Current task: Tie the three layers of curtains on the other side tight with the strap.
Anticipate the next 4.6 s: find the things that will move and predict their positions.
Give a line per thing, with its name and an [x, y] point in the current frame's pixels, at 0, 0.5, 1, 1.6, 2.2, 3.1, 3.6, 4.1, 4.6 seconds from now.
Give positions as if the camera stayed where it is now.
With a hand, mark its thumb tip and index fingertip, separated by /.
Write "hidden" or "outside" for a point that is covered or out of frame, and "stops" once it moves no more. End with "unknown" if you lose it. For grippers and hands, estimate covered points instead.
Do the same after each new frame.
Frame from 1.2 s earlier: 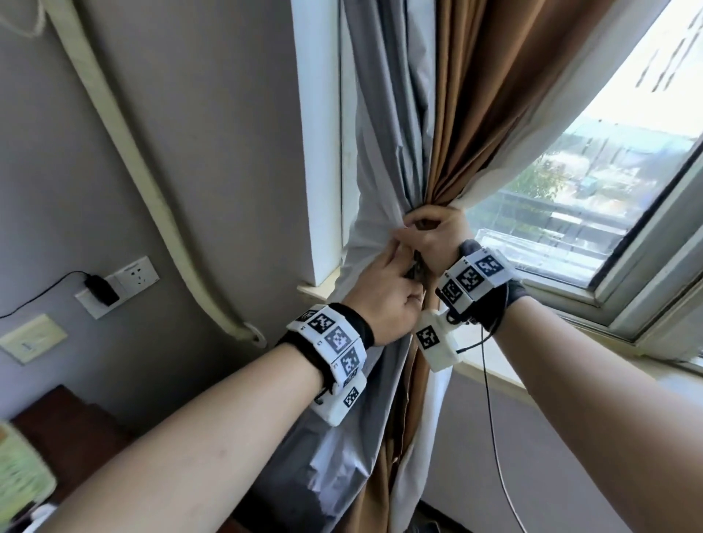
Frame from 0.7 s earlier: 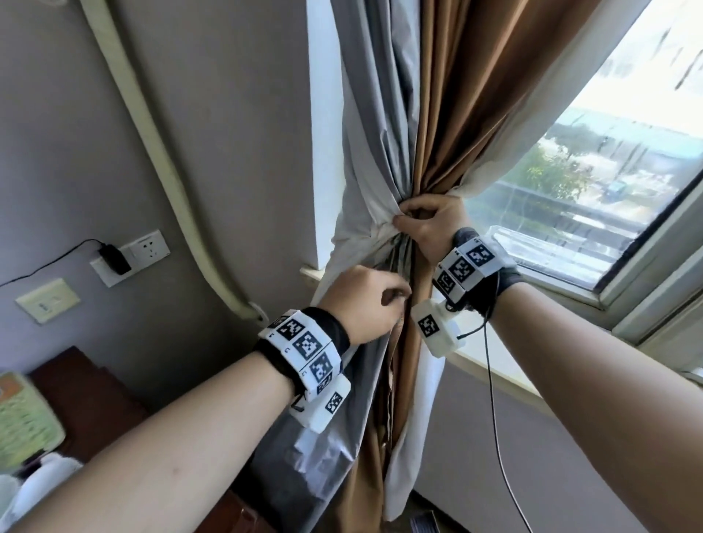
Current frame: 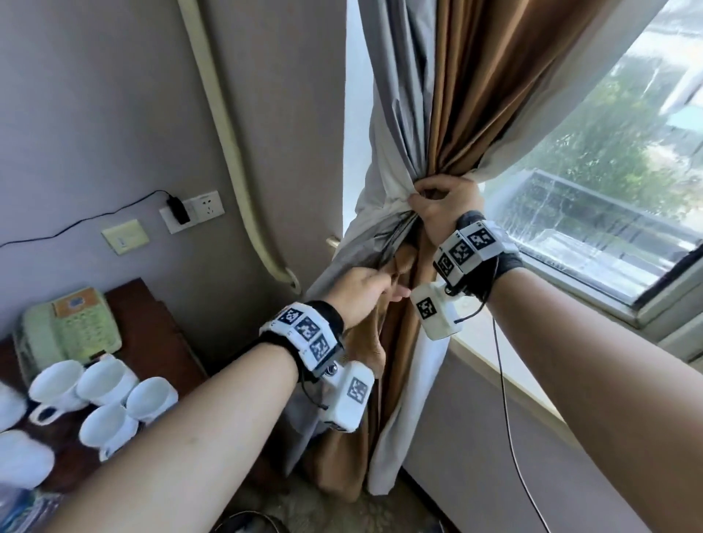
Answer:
gathered gray, brown and white curtains: [431, 170] [431, 176] [448, 172] [442, 177] [436, 173] [419, 175] [352, 158] [371, 174] [349, 179]
brown fabric tieback strap: [371, 330] [385, 269] [376, 262] [354, 265] [363, 217] [380, 231] [335, 222] [351, 241] [337, 240]
left hand: [388, 281]/[398, 304] [383, 268]/[375, 273] [366, 269]/[360, 271] [333, 282]/[309, 284] [297, 166]/[296, 160] [364, 190]/[402, 204] [355, 190]/[368, 183] [364, 204]/[377, 193] [348, 204]/[352, 197]
right hand: [410, 195]/[408, 187] [413, 202]/[409, 195] [427, 200]/[424, 193] [427, 207]/[420, 198] [411, 205]/[411, 200] [405, 215]/[408, 205] [337, 177]/[335, 181] [443, 206]/[444, 194] [407, 235]/[414, 234]

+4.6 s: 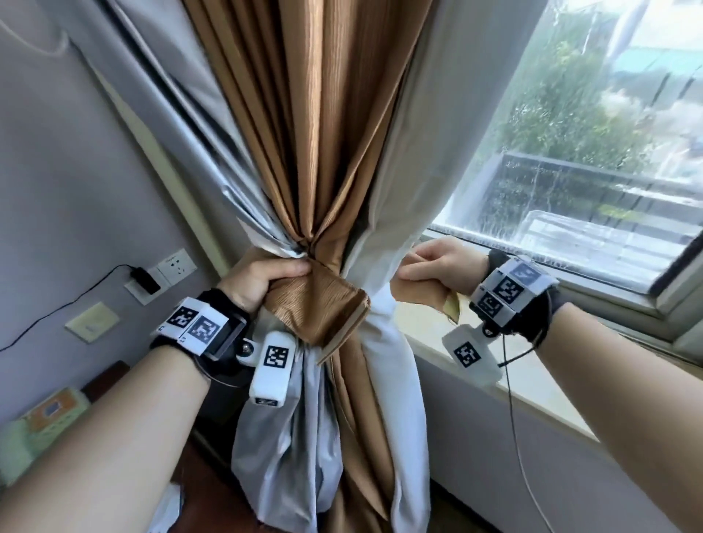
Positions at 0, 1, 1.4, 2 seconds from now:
gathered gray, brown and white curtains: [313, 240] [355, 231] [373, 236] [359, 263]
brown fabric tieback strap: [315, 308] [387, 316] [395, 335] [371, 362]
left hand: [318, 271]/[321, 255] [400, 294]/[393, 286] [410, 297]/[405, 300] [391, 317]/[386, 320]
right hand: [393, 281]/[400, 279] [401, 296]/[408, 301] [419, 331]/[406, 326] [402, 375]/[386, 356]

